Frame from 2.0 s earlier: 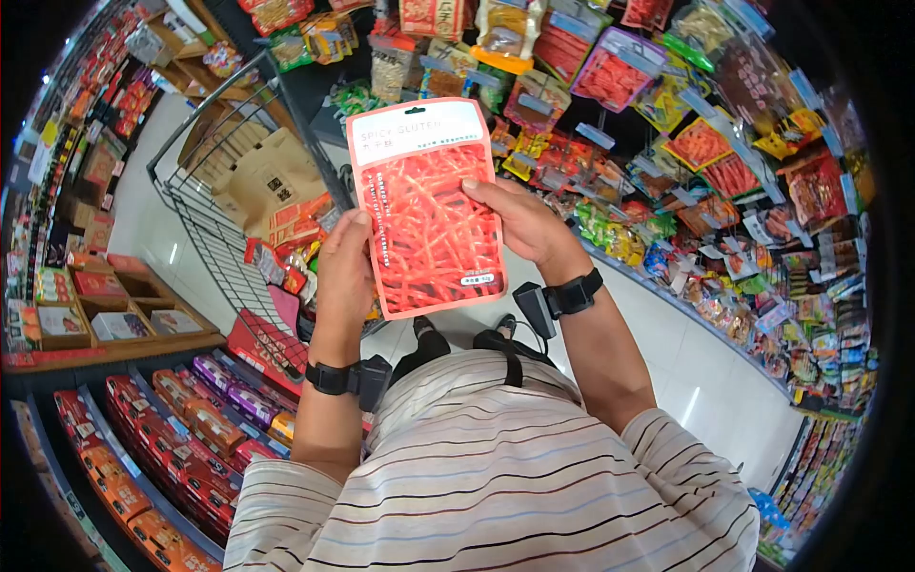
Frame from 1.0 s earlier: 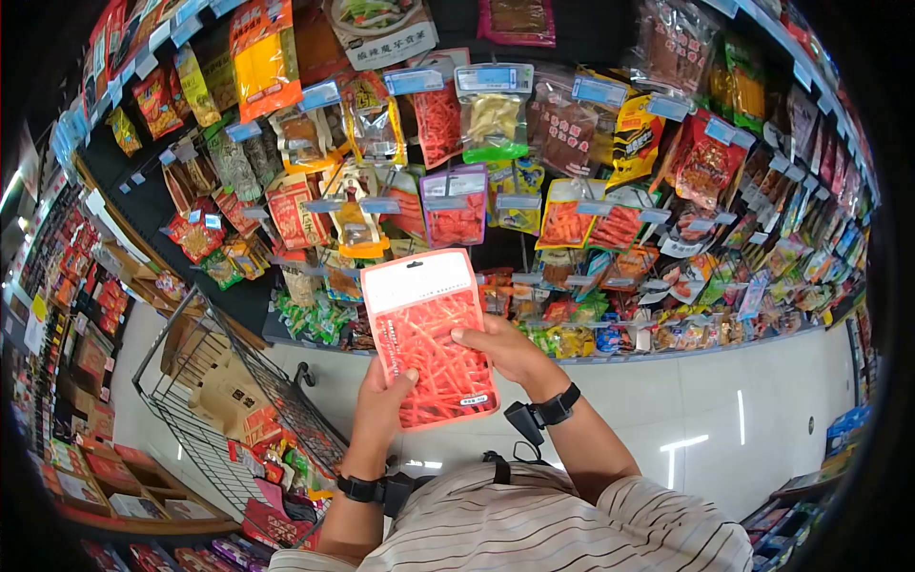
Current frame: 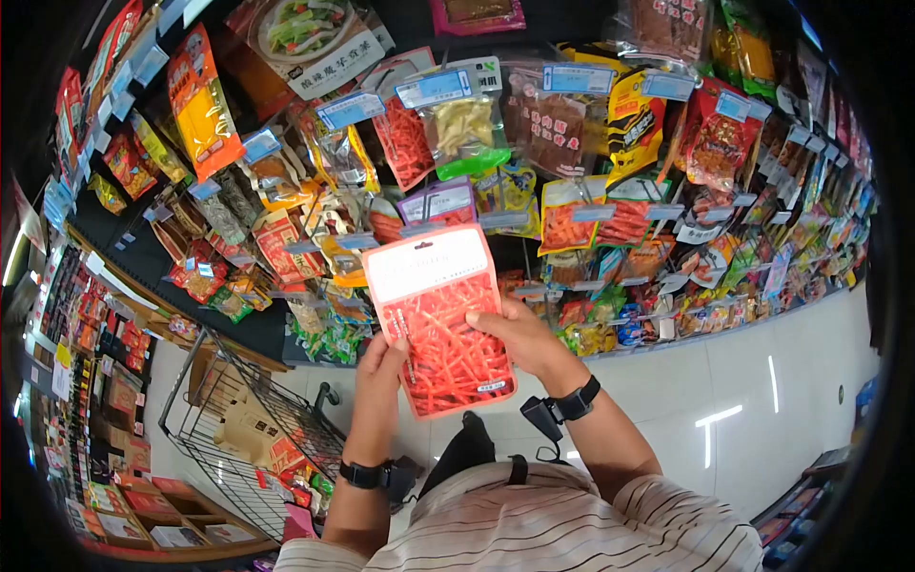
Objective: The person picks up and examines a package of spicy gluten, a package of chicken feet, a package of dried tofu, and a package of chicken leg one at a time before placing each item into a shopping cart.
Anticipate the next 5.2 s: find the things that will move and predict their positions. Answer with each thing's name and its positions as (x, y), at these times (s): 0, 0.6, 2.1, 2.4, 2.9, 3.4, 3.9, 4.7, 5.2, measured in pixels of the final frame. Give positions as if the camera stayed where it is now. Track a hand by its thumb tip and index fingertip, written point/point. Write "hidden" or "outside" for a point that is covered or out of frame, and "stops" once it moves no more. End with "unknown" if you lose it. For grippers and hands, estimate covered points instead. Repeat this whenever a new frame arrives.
red spicy gluten package: (439, 320) (403, 241) (384, 176) (383, 160) (385, 161) (385, 144) (395, 127) (411, 145) (412, 145)
left hand: (400, 344)/(406, 326) (361, 213)/(371, 207) (332, 145)/(342, 135) (336, 128)/(340, 117) (336, 132)/(343, 123) (338, 121)/(339, 114) (356, 100)/(356, 97) (400, 143)/(394, 149) (349, 270)/(353, 269)
right hand: (471, 317)/(458, 310) (430, 226)/(419, 223) (414, 157)/(406, 156) (415, 143)/(408, 143) (414, 138)/(406, 142) (419, 126)/(417, 119) (442, 136)/(445, 116) (436, 186)/(435, 170) (440, 207)/(452, 171)

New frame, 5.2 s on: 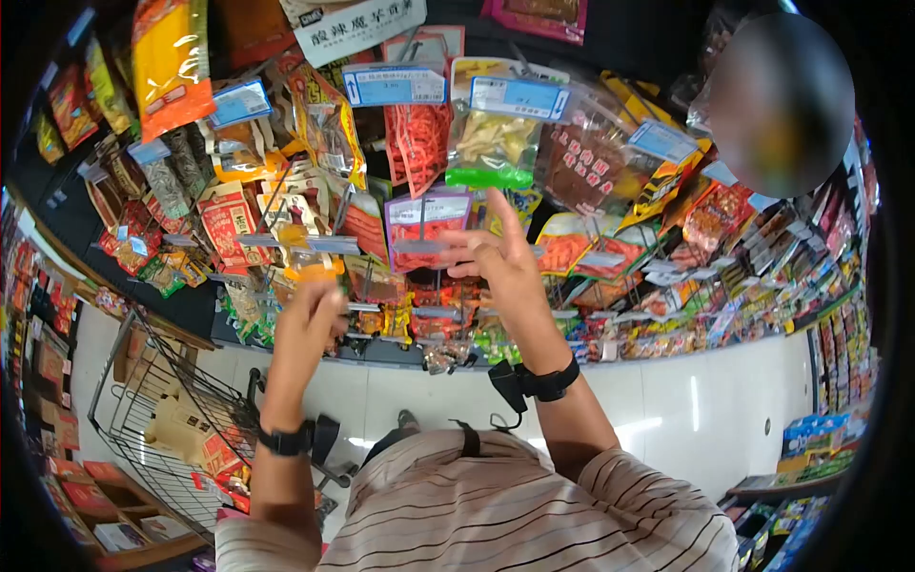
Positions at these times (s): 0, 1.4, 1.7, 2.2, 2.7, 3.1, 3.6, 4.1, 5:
green and white chicken feet package: hidden hidden hidden hidden (270, 513) (254, 528) (215, 531) (291, 530) (410, 479)
left hand: (336, 295)/(337, 290) (290, 548)/(293, 546) (275, 522)/(280, 526) (276, 509)/(283, 511) (271, 513)/(276, 512) (248, 528)/(253, 523) (206, 551)/(202, 540) (247, 538)/(245, 525) (366, 505)/(378, 493)
right hand: (476, 242)/(489, 195) (302, 528)/(306, 527) (284, 521)/(288, 521) (281, 509)/(286, 510) (277, 509)/(282, 511) (267, 510)/(272, 510) (257, 519)/(256, 509) (359, 507)/(332, 493) (448, 449)/(431, 436)

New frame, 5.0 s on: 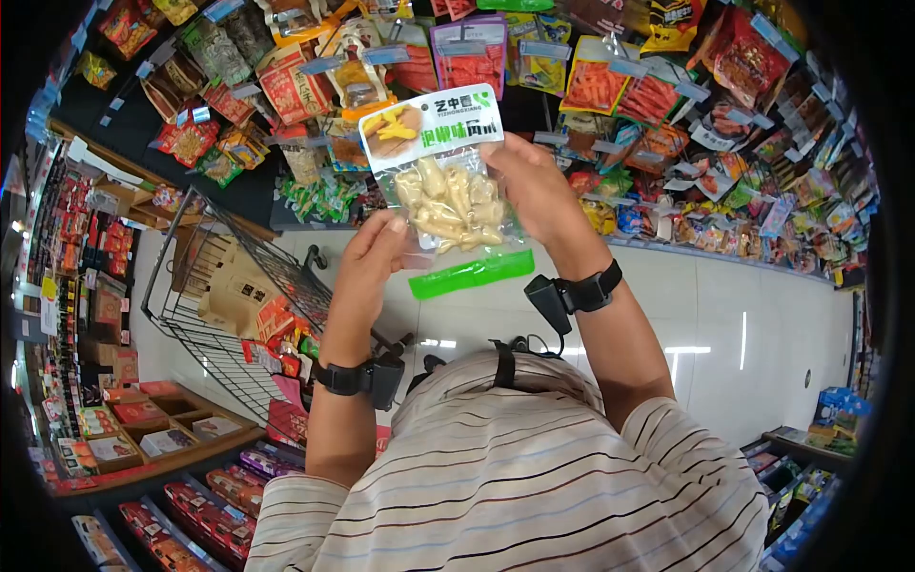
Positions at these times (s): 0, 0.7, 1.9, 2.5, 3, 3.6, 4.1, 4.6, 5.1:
green and white chicken feet package: (446, 192) (573, 168) (588, 88) (564, 32) (567, 37) (579, 41) (580, 43) (584, 39) (569, 16)
left hand: (398, 220)/(414, 219) (488, 196)/(498, 206) (525, 107)/(532, 114) (509, 54)/(517, 62) (508, 56)/(513, 65) (519, 65)/(523, 72) (519, 65)/(523, 72) (527, 59)/(530, 70) (518, 30)/(520, 31)
right hand: (484, 150)/(468, 147) (584, 165)/(565, 161) (610, 98)/(590, 95) (589, 52)/(571, 51) (589, 54)/(570, 54) (599, 61)/(579, 62) (599, 63)/(577, 65) (600, 61)/(580, 61) (588, 36)/(565, 38)

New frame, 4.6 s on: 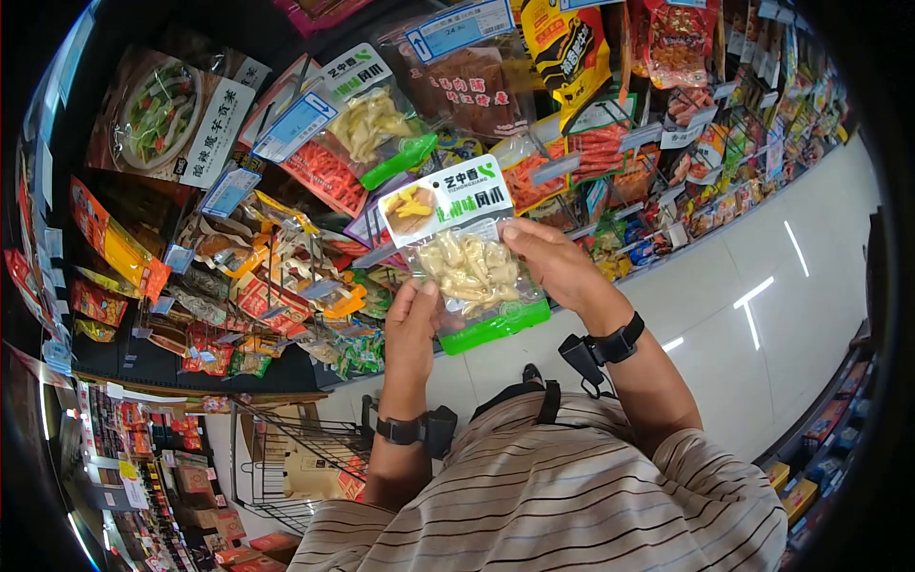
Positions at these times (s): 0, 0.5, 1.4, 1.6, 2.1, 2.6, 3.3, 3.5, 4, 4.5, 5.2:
green and white chicken feet package: (465, 256) (439, 243) (388, 176) (388, 173) (387, 158) (388, 153) (384, 115) (381, 113) stops
left hand: (429, 282)/(439, 289) (400, 260)/(407, 245) (307, 152)/(307, 137) (308, 156)/(311, 140) (299, 154)/(303, 139) (302, 152)/(308, 139) (349, 153)/(336, 138) (351, 148)/(342, 134) (367, 291)/(358, 268) (479, 494)/(482, 487) (382, 532)/(392, 531)
right hand: (508, 230)/(489, 231) (477, 215)/(458, 217) (368, 126)/(362, 129) (352, 118)/(350, 119) (331, 97)/(331, 94) (326, 90)/(328, 93) (334, 63)/(338, 66) (341, 62)/(344, 63) (395, 201)/(391, 175) (504, 430)/(499, 432) (389, 497)/(393, 500)

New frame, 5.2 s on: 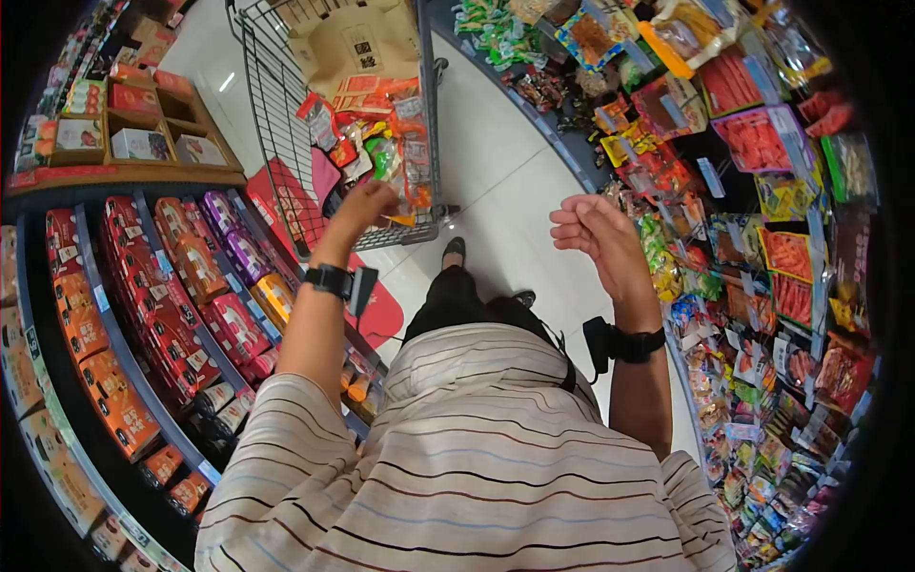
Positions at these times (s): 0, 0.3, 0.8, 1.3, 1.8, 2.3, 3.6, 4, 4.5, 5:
pink dried tofu package: hidden hidden hidden hidden (362, 196) (356, 182) (669, 272) (729, 297) (734, 299) (757, 302)
left hand: (394, 187)/(397, 196) (363, 154)/(363, 163) (362, 201)/(364, 200) (358, 200)/(356, 210) (352, 196)/(356, 197) (343, 182)/(354, 182) (619, 163)/(657, 144) (727, 196)/(743, 203) (737, 203)/(745, 202) (711, 223)/(713, 221)
right hand: (586, 204)/(568, 207) (532, 172)/(516, 178) (517, 173)/(504, 177) (501, 180)/(490, 186) (504, 190)/(493, 197) (504, 185)/(491, 190) (727, 275)/(712, 265) (765, 320)/(760, 306) (768, 330)/(762, 316) (785, 355)/(787, 331)

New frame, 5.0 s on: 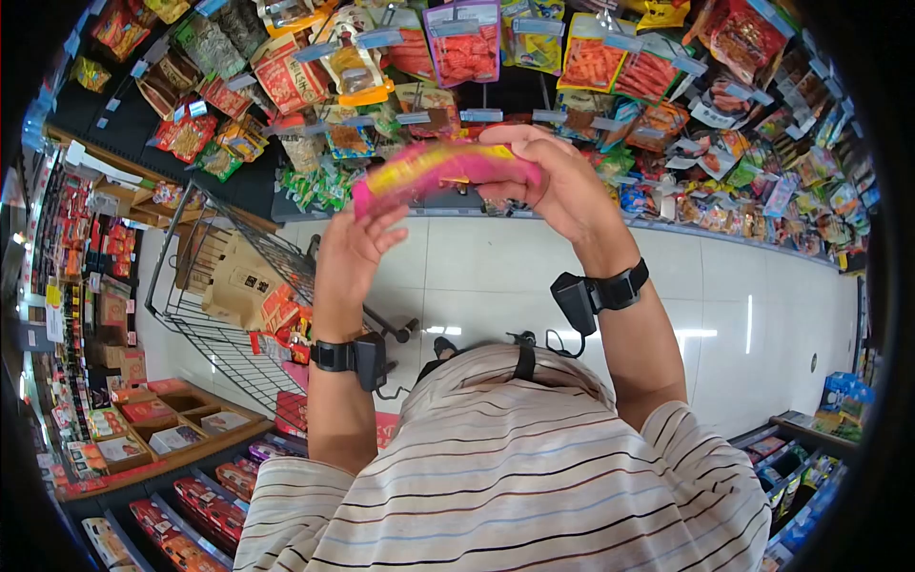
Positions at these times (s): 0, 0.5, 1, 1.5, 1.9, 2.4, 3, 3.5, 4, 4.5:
pink dried tofu package: (446, 172) (438, 156) (458, 169) (475, 186) (503, 186) (554, 190) (609, 205) (600, 202) (622, 187) (693, 131)
left hand: (348, 203)/(377, 187) (386, 232)/(411, 232) (380, 227)/(392, 218) (397, 236)/(415, 226) (422, 231)/(440, 223) (482, 237)/(491, 220) (563, 235)/(563, 211) (566, 232)/(566, 208) (575, 224)/(573, 194) (669, 179)/(654, 117)
right hand: (522, 145)/(488, 138) (520, 134)/(504, 150) (538, 141)/(528, 163) (552, 150)/(546, 171) (577, 148)/(556, 151) (623, 155)/(597, 149) (683, 182)/(653, 173) (646, 248)/(624, 206) (666, 252)/(647, 210) (726, 206)/(709, 163)

